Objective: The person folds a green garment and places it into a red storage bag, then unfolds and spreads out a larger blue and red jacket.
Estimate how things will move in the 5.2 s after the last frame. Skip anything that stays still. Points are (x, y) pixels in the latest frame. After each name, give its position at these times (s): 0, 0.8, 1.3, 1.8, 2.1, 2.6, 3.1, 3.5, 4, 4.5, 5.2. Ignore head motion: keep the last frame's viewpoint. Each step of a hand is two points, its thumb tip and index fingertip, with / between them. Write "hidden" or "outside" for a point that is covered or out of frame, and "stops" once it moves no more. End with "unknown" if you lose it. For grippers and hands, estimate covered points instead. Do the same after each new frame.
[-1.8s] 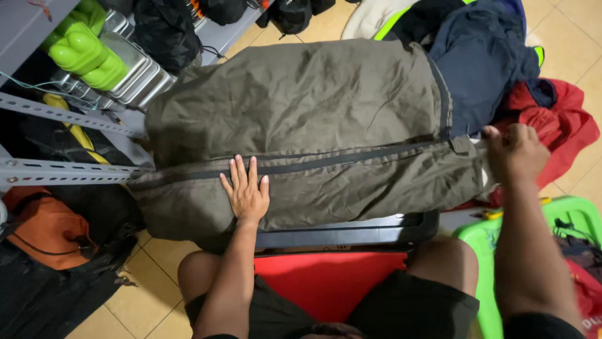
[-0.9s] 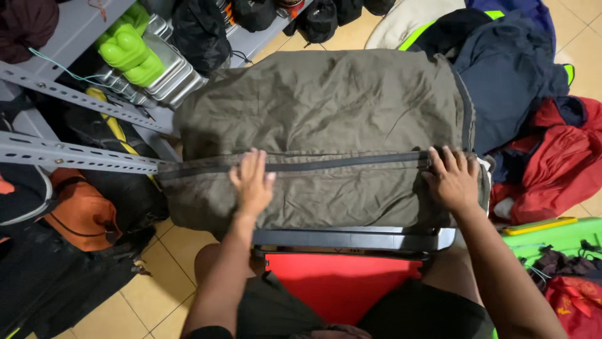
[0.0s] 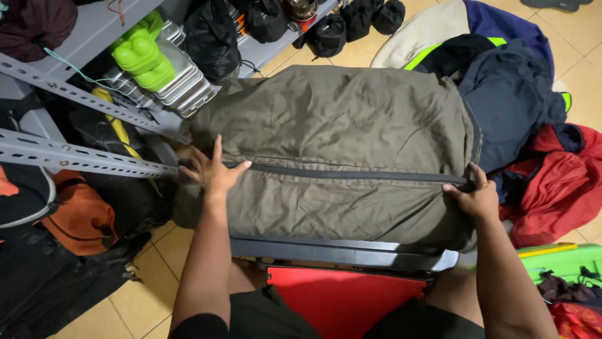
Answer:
olive green zippered garment: (331, 157) (337, 169) (330, 167) (331, 167) (333, 175) (345, 194) (341, 209) (336, 209) (331, 203) (331, 204) (354, 146)
left hand: (251, 168)/(219, 141) (233, 189)/(210, 182) (256, 146)/(232, 128) (295, 123)/(285, 83) (292, 123)/(289, 110) (245, 143)/(251, 142) (219, 197)/(221, 194) (213, 200)/(213, 193) (238, 217)/(227, 178) (279, 252)/(274, 208) (291, 105)/(293, 96)
right hand: (447, 192)/(473, 170) (452, 223)/(469, 212) (410, 151)/(424, 132) (394, 125)/(390, 75) (395, 128)/(398, 113) (464, 167)/(467, 156) (473, 238)/(470, 231) (480, 219)/(489, 210) (458, 216)/(462, 212) (451, 189)/(446, 159) (435, 193)/(439, 197)

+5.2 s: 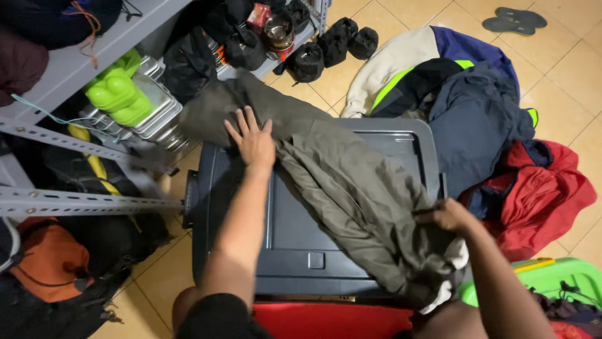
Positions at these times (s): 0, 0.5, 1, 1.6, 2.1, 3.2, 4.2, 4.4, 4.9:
olive green zippered garment: (334, 174) (339, 175) (360, 183) (336, 186) (335, 210) (338, 197) (332, 201) (330, 196) (333, 196)
left hand: (270, 137)/(272, 128) (354, 203)/(341, 197) (348, 164)/(337, 152) (305, 211)/(284, 195) (337, 254)/(339, 229) (324, 277)/(324, 254) (321, 283)/(318, 263) (315, 274)/(309, 243) (316, 280)/(324, 256)
right hand: (415, 218)/(420, 221) (409, 252)/(406, 242) (362, 232)/(374, 226) (357, 195)/(363, 200) outside/(372, 316) (360, 261)/(365, 253) (343, 284)/(342, 278) (340, 275)/(342, 273) (356, 272)/(355, 250)

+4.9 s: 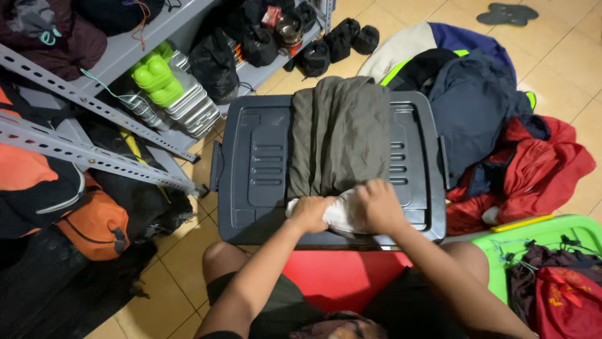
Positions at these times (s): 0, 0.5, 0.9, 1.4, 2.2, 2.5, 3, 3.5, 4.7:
olive green zippered garment: (340, 153) (339, 157) (340, 155) (342, 150) (338, 159) (337, 159) (329, 159) (328, 162) (327, 182)
left hand: (328, 229)/(335, 209) (326, 244)/(334, 228) (331, 237)/(336, 197) (330, 226)/(335, 203) (332, 246)/(329, 215) (328, 243)/(327, 219) (333, 262)/(332, 223) (333, 243)/(332, 219) (327, 245)/(333, 205)
right hand: (363, 219)/(362, 198) (354, 246)/(354, 229) (356, 226)/(352, 207) (359, 227)/(343, 200) (358, 244)/(340, 211) (353, 172)/(371, 180) (310, 194)/(314, 193) (363, 252)/(347, 214) (368, 246)/(347, 206)

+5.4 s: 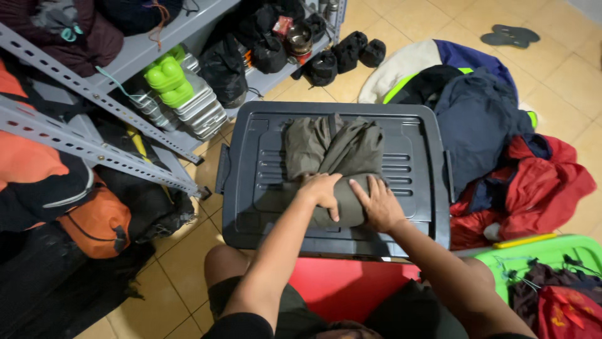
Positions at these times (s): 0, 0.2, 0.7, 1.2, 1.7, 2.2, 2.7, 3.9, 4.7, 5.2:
olive green zippered garment: (334, 171) (331, 170) (339, 204) (322, 200) (344, 214) (341, 195) (355, 201) (366, 211) (370, 214) (351, 220)
red drawstring storage bag: (572, 314) (572, 314) (572, 314) (572, 314) (572, 314) (572, 314) (572, 314) outside outside (397, 165)
left hand: (338, 225)/(342, 179) (338, 238)/(351, 181) (332, 247)/(342, 201) (332, 257)/(342, 207) (331, 235)/(347, 215) (349, 230)/(350, 173) (363, 221)/(348, 182) (373, 225)/(351, 189) (370, 235)/(356, 192) (356, 252)/(349, 210)
right hand: (363, 231)/(353, 185) (364, 218)/(358, 180) (377, 206)/(374, 194) (339, 197)/(328, 186) (359, 273)/(348, 226) (357, 227)/(349, 180) (370, 212)/(390, 183) (517, 315)/(513, 308) (505, 200)/(509, 189) (304, 181)/(311, 156)

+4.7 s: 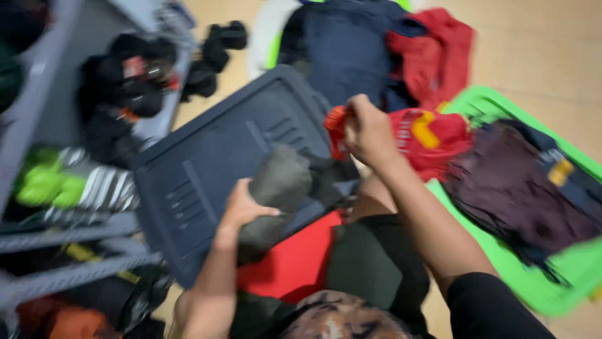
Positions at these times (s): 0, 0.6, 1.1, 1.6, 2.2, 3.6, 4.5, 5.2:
olive green zippered garment: (273, 200) (255, 217) (260, 212) (292, 222) (344, 175) (260, 260) (261, 270) (267, 262)
red drawstring storage bag: (414, 141) (224, 162) (213, 165) (213, 165) (219, 147) (153, 232) (142, 263) (138, 269)
left hand: (278, 219)/(254, 187) (268, 243)/(252, 208) (253, 233)/(246, 202) (269, 223)/(276, 210) (294, 161)/(276, 141) (227, 216)/(233, 209) (225, 226)/(237, 219) (220, 226)/(233, 218)
right hand: (350, 126)/(347, 115) (201, 207)/(197, 182) (288, 211)/(296, 177) (313, 206)/(298, 194) (346, 175)/(345, 159) (264, 283)/(244, 201) (250, 281)/(233, 206) (255, 274)/(245, 227)

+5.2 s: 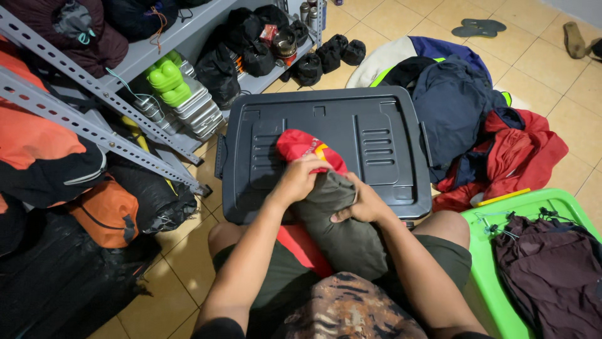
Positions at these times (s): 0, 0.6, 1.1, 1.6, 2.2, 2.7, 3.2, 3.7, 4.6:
olive green zippered garment: (343, 224) (363, 233) (369, 223) (356, 232) (353, 233) (350, 256) (346, 210) (345, 206) (346, 195)
red drawstring storage bag: (309, 153) (324, 168) (335, 160) (325, 153) (353, 155) (349, 179) (348, 144) (327, 138) (325, 145)
left hand: (319, 175)/(334, 173) (309, 194)/(311, 191) (334, 218)/(330, 220) (365, 175)/(363, 172) (328, 195)/(312, 176) (321, 234)/(325, 235) (325, 190)/(327, 190) (350, 190)/(347, 166) (338, 204)/(339, 199)
right hand: (331, 227)/(336, 187) (359, 207)/(370, 178) (371, 199)/(382, 185) (350, 200)/(369, 184) (360, 192)/(368, 175) (368, 233)/(371, 230) (367, 200)/(383, 186) (341, 208)/(366, 190) (346, 197)/(361, 181)

